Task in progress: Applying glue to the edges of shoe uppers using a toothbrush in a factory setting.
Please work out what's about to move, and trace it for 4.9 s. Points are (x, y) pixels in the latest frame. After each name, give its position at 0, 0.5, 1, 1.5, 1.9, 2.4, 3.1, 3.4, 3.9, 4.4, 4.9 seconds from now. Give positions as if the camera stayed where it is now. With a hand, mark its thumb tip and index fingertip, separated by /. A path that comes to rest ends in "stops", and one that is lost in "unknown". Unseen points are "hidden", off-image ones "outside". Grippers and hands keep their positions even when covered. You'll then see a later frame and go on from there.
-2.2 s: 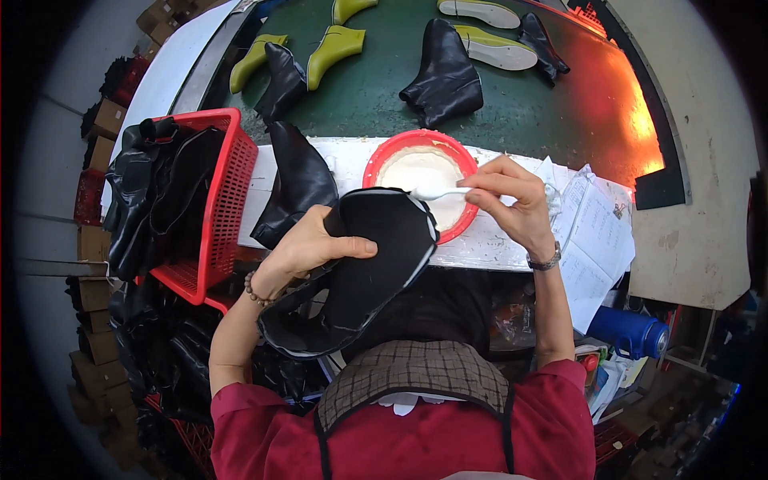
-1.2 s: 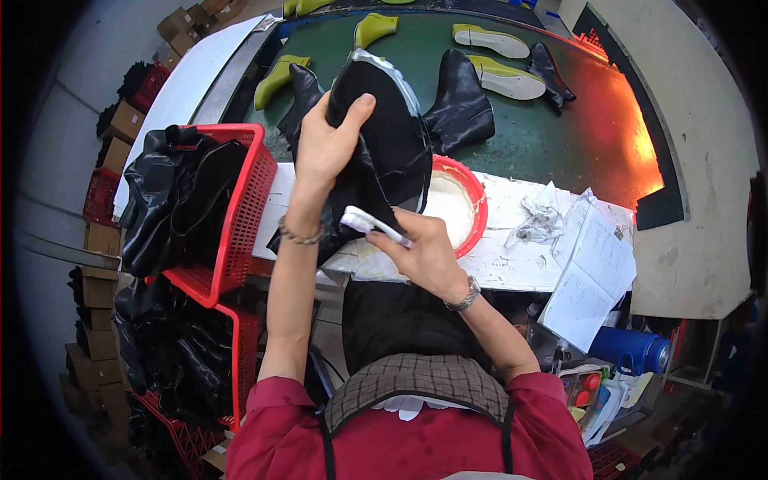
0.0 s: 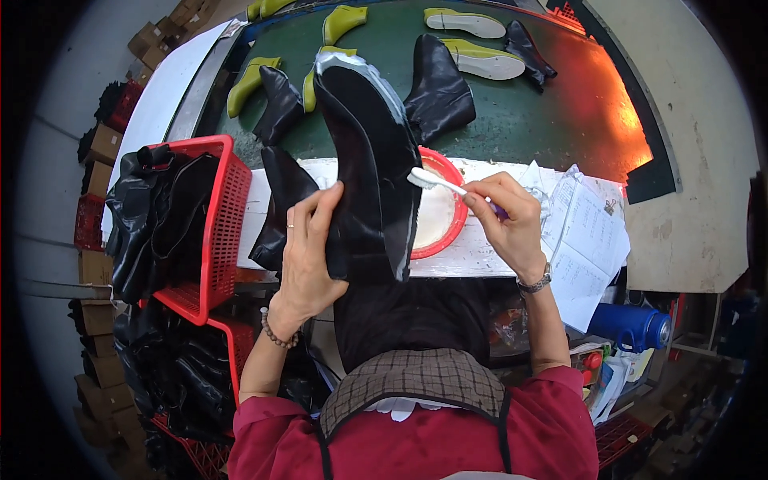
white and purple toothbrush: (454, 187) (463, 188) (454, 196) (439, 259) (456, 196) (451, 184) (437, 178) (412, 193) (502, 158) (497, 165) (499, 175)
black leather boot upper: (370, 174) (373, 175) (357, 149) (268, 142) (322, 136) (333, 233) (367, 254) (395, 272) (358, 139) (374, 37) (314, 27)
left hand: (344, 258)/(340, 187) (360, 257)/(338, 198) (367, 238)/(321, 179) (349, 195)/(315, 164) (317, 200)/(275, 151) (286, 266)/(290, 237) (311, 287)/(319, 218) (338, 298)/(352, 282) (322, 190)/(332, 195) (373, 52)/(370, 54) (317, 30)/(317, 34)
right hand: (467, 200)/(469, 190) (482, 187)/(484, 176) (469, 202)/(473, 185) (455, 264)/(456, 247) (471, 208)/(474, 198) (458, 188)/(460, 173) (452, 184)/(450, 172) (435, 191)/(431, 179) (506, 157)/(495, 163) (495, 175)/(488, 175) (496, 187)/(492, 186)

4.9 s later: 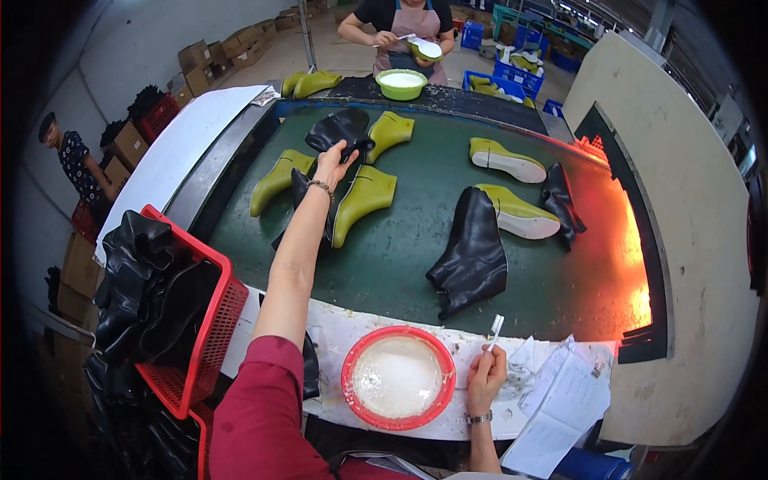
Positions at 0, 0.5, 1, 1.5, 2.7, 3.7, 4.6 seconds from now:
white and purple toothbrush: (492, 341) (493, 328) (505, 338) (345, 379) (447, 378) (337, 388) (404, 389)
black leather boot upper: (341, 132) (344, 167) stops
black leather boot upper: (308, 366) (308, 366) (270, 355) (318, 450) (323, 424) (296, 352) (297, 340)
left hand: (343, 137)/(342, 141) (260, 213)/(259, 177) (266, 318)/(256, 311) (338, 432)/(354, 419) (334, 414)/(342, 383) (277, 307)/(278, 291) (303, 382)/(295, 350)
right hand: (486, 353)/(483, 350) (490, 341)/(481, 340) (504, 342)/(494, 336) (352, 419)/(343, 389) (465, 392)/(468, 384) (303, 417)/(320, 383) (394, 394)/(397, 373)

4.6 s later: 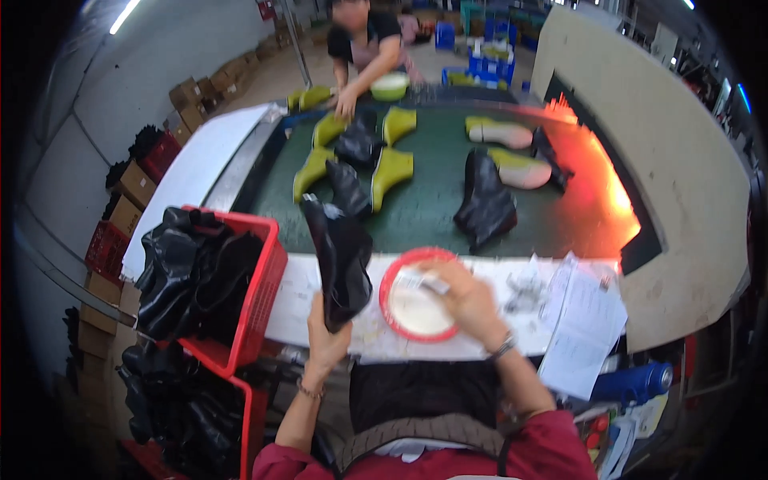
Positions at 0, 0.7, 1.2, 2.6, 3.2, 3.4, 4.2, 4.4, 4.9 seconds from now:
white and purple toothbrush: (432, 283) (467, 263) (460, 260) (428, 307) (457, 300) (458, 274) (423, 255) (447, 271) (452, 270)
black leather boot upper: (341, 262) (383, 299) (369, 305) (369, 243) (335, 280) (343, 305) (358, 315) (336, 310) (360, 311)
left hand: (346, 318)/(337, 286) (363, 357)/(359, 319) (315, 332)/(336, 317) (368, 288)/(351, 248) (313, 327)/(304, 298) (299, 338)/(306, 304) (289, 350)/(311, 324) (277, 344)/(284, 311) (307, 342)/(313, 294)
right hand: (425, 291)/(423, 268) (477, 273)/(478, 262) (472, 267)/(471, 258) (446, 311)/(444, 297) (467, 299)/(470, 296) (467, 282)/(468, 271) (436, 258)/(436, 249) (454, 275)/(456, 266) (462, 279)/(463, 272)

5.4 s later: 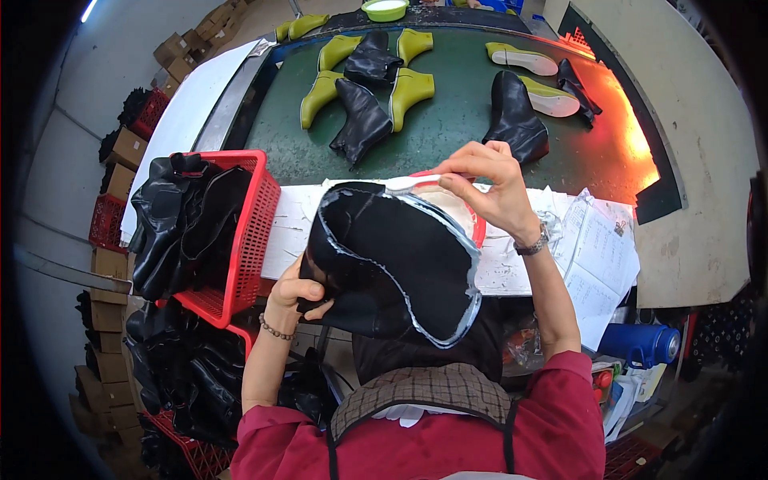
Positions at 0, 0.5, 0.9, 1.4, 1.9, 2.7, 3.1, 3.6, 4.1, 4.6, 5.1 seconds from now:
white and purple toothbrush: (430, 179) (400, 167) (455, 192) (505, 192) (509, 198) (493, 195) (496, 191) (491, 188) (507, 175) (498, 235) (445, 252)
black leather boot upper: (390, 262) (406, 266) (367, 242) (303, 130) (292, 106) (289, 130) stops
black leather boot upper: hidden hidden hidden hidden hidden (157, 260) (164, 224) (162, 225) (197, 255) (410, 345) (399, 358)
left hand: (314, 293)/(341, 235) (336, 288)/(365, 232) (287, 279)/(316, 236) (281, 153)/(307, 139) (288, 115)/(277, 127) (169, 231)/(145, 248) (174, 221)/(155, 236) (167, 207)/(152, 219) (216, 269)/(199, 261) (370, 333)/(394, 316) (410, 375)/(425, 305)
right hand: (445, 183)/(445, 178) (422, 171)/(419, 160) (465, 196)/(465, 187) (503, 202)/(499, 203) (504, 211)/(502, 211) (493, 205)/(490, 202) (493, 202)/(492, 199) (490, 201)/(489, 199) (499, 189)/(492, 181) (459, 259)/(450, 261) (445, 260)/(454, 261)

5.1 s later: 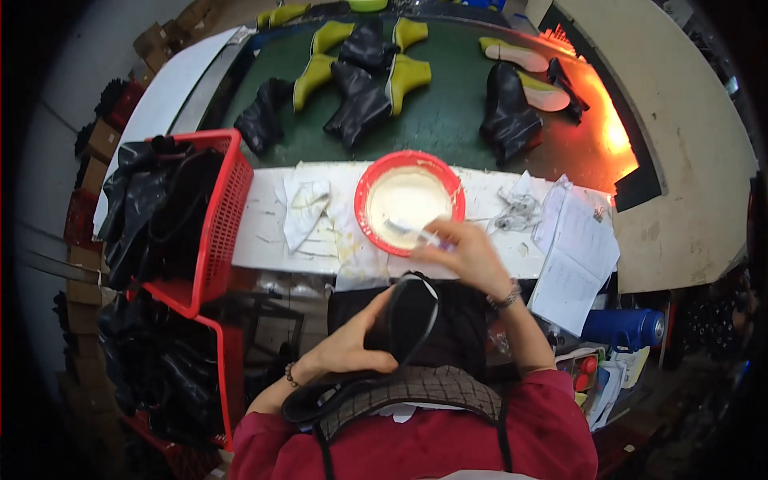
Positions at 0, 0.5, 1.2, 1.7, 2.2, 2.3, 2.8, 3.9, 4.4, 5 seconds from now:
white and purple toothbrush: (422, 235) (443, 211) (429, 225) (374, 212) (388, 221) (405, 214) (446, 199) (437, 254) (437, 209) (436, 200)
black leather boot upper: (378, 348) (349, 299) (343, 267) (345, 154) (335, 162) (334, 166) (352, 179) (370, 154) (288, 193) (310, 231)
left hand: (391, 364)/(403, 291) (365, 268)/(360, 267) (361, 230)/(360, 219) (318, 109)/(305, 106) (353, 234)/(304, 163) (336, 229)/(299, 173) (335, 228)/(316, 190) (357, 193)/(330, 161) (259, 246)/(260, 238) (240, 257)/(251, 251)
right hand: (422, 243)/(432, 245) (450, 214)/(454, 209) (439, 229)/(439, 215) (353, 248)/(359, 213) (366, 227)/(370, 227) (386, 218)/(384, 219) (458, 209)/(460, 202) (451, 261)/(450, 249) (450, 210)/(458, 211) (447, 205)/(447, 194)

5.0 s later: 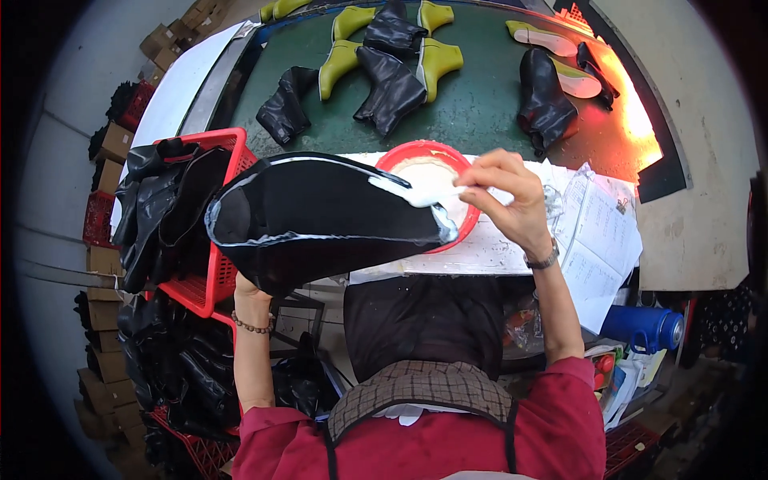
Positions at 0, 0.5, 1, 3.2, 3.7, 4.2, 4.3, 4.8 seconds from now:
white and purple toothbrush: (451, 192) (441, 194) (470, 203) (520, 164) (518, 157) (534, 152) (531, 135) (477, 175)
black leather boot upper: (324, 222) (364, 242) (367, 242) (304, 33) (289, 39) stops
black leather boot upper: hidden hidden hidden (153, 181) (153, 181) (173, 90) (191, 112) (422, 291)
left hand: (253, 251)/(264, 245) (311, 252)/(320, 239) (323, 249)/(321, 221) (299, 56)/(296, 52) (199, 83)/(176, 73) (151, 136)/(135, 108) (155, 155)/(143, 118) (372, 312)/(392, 285)
right hand: (463, 197)/(463, 185) (458, 198)/(455, 186) (481, 205)/(480, 193) (511, 173)/(504, 173) (517, 168)/(511, 167) (530, 158)/(521, 153) (526, 148)/(520, 139) (420, 220)/(418, 196)

